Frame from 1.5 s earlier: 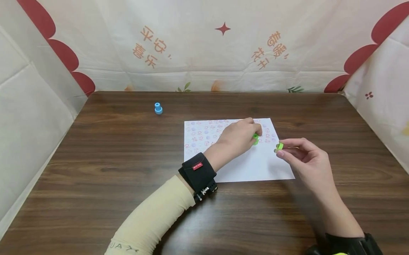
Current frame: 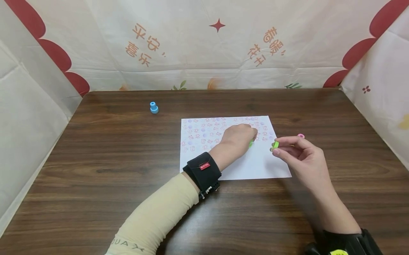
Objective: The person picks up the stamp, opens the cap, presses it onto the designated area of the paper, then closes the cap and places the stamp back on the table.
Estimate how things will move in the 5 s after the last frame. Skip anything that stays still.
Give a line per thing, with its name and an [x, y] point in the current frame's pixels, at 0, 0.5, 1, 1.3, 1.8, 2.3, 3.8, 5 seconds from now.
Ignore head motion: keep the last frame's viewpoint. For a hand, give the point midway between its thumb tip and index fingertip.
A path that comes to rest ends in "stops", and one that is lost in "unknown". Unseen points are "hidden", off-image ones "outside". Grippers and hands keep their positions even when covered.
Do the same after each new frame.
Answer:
green stamp: [251, 143] [252, 140] [249, 144] [247, 145] [238, 146] [227, 160] [233, 152] [310, 132]
green stamp cap: [275, 145] [275, 144] [270, 150] [269, 151] [254, 152] [239, 158] [228, 148] [305, 133]
left hand: [257, 142] [257, 141] [254, 143] [255, 143] [249, 147] [236, 159] [219, 155] [182, 132]
right hand: [282, 148] [282, 147] [276, 153] [276, 153] [261, 154] [245, 160] [239, 148] [316, 131]

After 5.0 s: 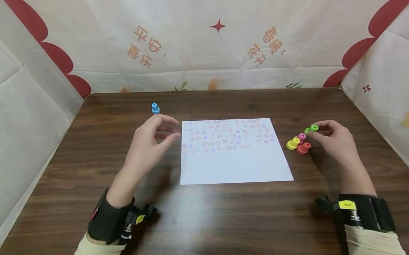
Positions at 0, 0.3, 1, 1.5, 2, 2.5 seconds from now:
green stamp cap: [307, 131] [308, 135] [309, 140] hidden hidden hidden
blue stamp: [155, 108] [155, 108] [155, 108] [155, 108] [156, 115] [166, 112]
blue stamp cap: [156, 112] [156, 112] [156, 112] [156, 112] [157, 120] [171, 115]
left hand: [185, 130] [184, 131] [162, 110] [161, 103] [163, 112] [173, 109]
right hand: [318, 129] [318, 133] [322, 124] [296, 127] [282, 136] [271, 139]

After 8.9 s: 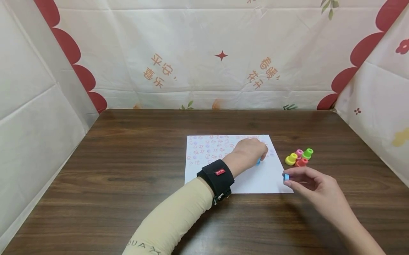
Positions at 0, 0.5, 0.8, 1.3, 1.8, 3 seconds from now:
blue stamp: [258, 161] [259, 162] [259, 162] [259, 145] [252, 157] [304, 150]
blue stamp cap: [286, 178] [285, 179] [284, 178] [290, 169] [265, 161] [303, 155]
left hand: [266, 160] [266, 161] [266, 161] [267, 149] [260, 158] [233, 155]
right hand: [291, 179] [290, 180] [290, 180] [293, 171] [271, 163] [304, 152]

